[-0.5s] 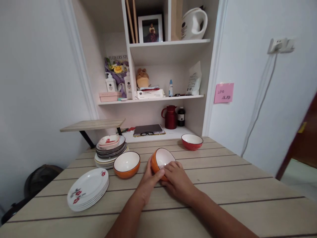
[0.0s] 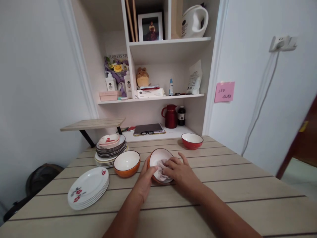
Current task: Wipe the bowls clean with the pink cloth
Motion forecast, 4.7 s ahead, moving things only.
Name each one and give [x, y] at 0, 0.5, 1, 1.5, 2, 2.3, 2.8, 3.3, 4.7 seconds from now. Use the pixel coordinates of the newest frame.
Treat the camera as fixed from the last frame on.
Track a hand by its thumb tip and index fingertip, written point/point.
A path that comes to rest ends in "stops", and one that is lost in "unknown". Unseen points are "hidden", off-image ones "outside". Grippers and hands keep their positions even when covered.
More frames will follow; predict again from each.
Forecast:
left hand: [159, 166]/[155, 153] [156, 162]/[149, 153] [158, 165]/[152, 152] [158, 166]/[155, 155] [165, 171]/[154, 154] [162, 167]/[156, 155] [155, 163]/[154, 155] [152, 160]/[148, 152] [153, 161]/[148, 152]
right hand: [170, 175]/[163, 177] [172, 182]/[162, 178] [167, 181]/[161, 177] [171, 174]/[163, 176] [161, 180]/[162, 181] [161, 184]/[160, 180] [169, 175]/[163, 175] [170, 181]/[161, 178] [169, 180]/[161, 178]

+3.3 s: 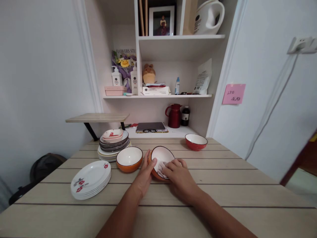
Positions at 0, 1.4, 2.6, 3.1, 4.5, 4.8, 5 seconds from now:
right hand: [171, 179]/[162, 175] [171, 178]/[163, 175] [167, 178]/[162, 174] [161, 180]/[160, 177] [165, 181]/[162, 176] [165, 181]/[160, 176] [168, 177]/[162, 180]

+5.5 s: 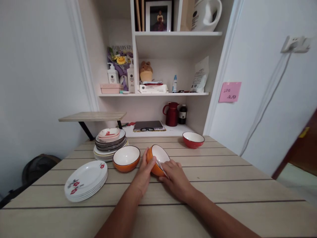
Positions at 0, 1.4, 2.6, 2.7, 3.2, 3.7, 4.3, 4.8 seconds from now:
orange bowl with white interior: [158, 160] hidden [160, 163] [159, 163] [162, 160] [157, 159] [165, 163] [168, 161]
pale pink cloth: [161, 166] [159, 173] [159, 170] [159, 170] [163, 168] [158, 167] [167, 174] [169, 170]
right hand: [161, 177]/[158, 173] [159, 180]/[156, 173] [166, 174]/[159, 172] [168, 172]/[159, 170] [164, 177]/[159, 173] [179, 153]/[177, 143] [169, 159]/[167, 160] [174, 152]/[174, 149]

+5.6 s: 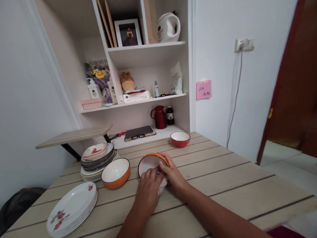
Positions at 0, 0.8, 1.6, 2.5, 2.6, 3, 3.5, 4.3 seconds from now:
orange bowl with white interior: [153, 169] [160, 170] [159, 168] [158, 167] [161, 168] [160, 168] [156, 166] [160, 166]
pale pink cloth: [161, 182] [166, 184] [170, 181] [168, 180] [166, 179] [158, 178] [161, 176] [161, 177]
left hand: [154, 186]/[165, 169] [161, 185]/[172, 176] [164, 183]/[173, 172] [163, 182]/[171, 171] [163, 182]/[171, 173] [157, 179]/[162, 172] [157, 178]/[162, 172] [157, 175]/[160, 169]
right hand: [159, 162]/[158, 155] [162, 162]/[161, 155] [164, 159]/[162, 150] [164, 159]/[162, 152] [165, 159]/[163, 150] [165, 160]/[164, 147] [164, 167]/[166, 144] [166, 164]/[164, 145]

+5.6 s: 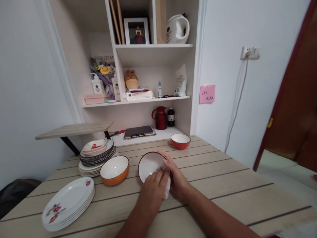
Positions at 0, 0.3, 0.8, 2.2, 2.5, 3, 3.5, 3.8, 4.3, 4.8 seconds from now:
pale pink cloth: [166, 182] [161, 180] [158, 175] [158, 175] [157, 176] [158, 177] [162, 178] [161, 179] [145, 169] [142, 172]
left hand: [161, 181]/[168, 171] [162, 180]/[168, 175] [159, 179]/[164, 174] [159, 176]/[161, 173] [157, 178]/[162, 174] [154, 179]/[161, 174] [157, 183]/[165, 176] [157, 184]/[165, 176] [144, 164]/[143, 161] [142, 163]/[140, 159]
right hand: [164, 160]/[158, 152] [168, 159]/[161, 149] [163, 166]/[167, 145] [164, 165]/[164, 149] [164, 168]/[163, 149] [163, 167]/[162, 149] [163, 166]/[165, 151] [162, 166]/[163, 153] stops

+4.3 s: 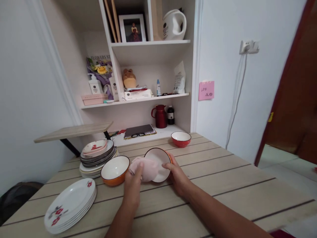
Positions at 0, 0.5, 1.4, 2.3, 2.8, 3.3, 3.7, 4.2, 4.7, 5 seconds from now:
orange bowl with white interior: [158, 165] [157, 167] [157, 167] [158, 164] [158, 167] [161, 166] [156, 162] [158, 167] [152, 177] [161, 183]
pale pink cloth: [146, 169] [143, 171] [154, 175] [152, 170] [167, 177] [157, 172] [159, 172] [165, 179] [157, 189] [164, 194]
left hand: [144, 164]/[143, 161] [142, 162]/[140, 159] [156, 174]/[158, 173] [158, 177]/[162, 171] [165, 180]/[171, 170] [160, 178]/[165, 172] [156, 177]/[162, 168] [162, 180]/[169, 171] [155, 197]/[161, 186] [172, 203]/[172, 186]
right hand: [163, 166]/[163, 150] [162, 166]/[161, 152] [162, 167]/[161, 154] [166, 163]/[166, 148] [164, 161]/[162, 151] [167, 161]/[164, 146] [164, 165]/[164, 146] [165, 160]/[161, 151] [163, 177]/[162, 158] [168, 186]/[165, 179]

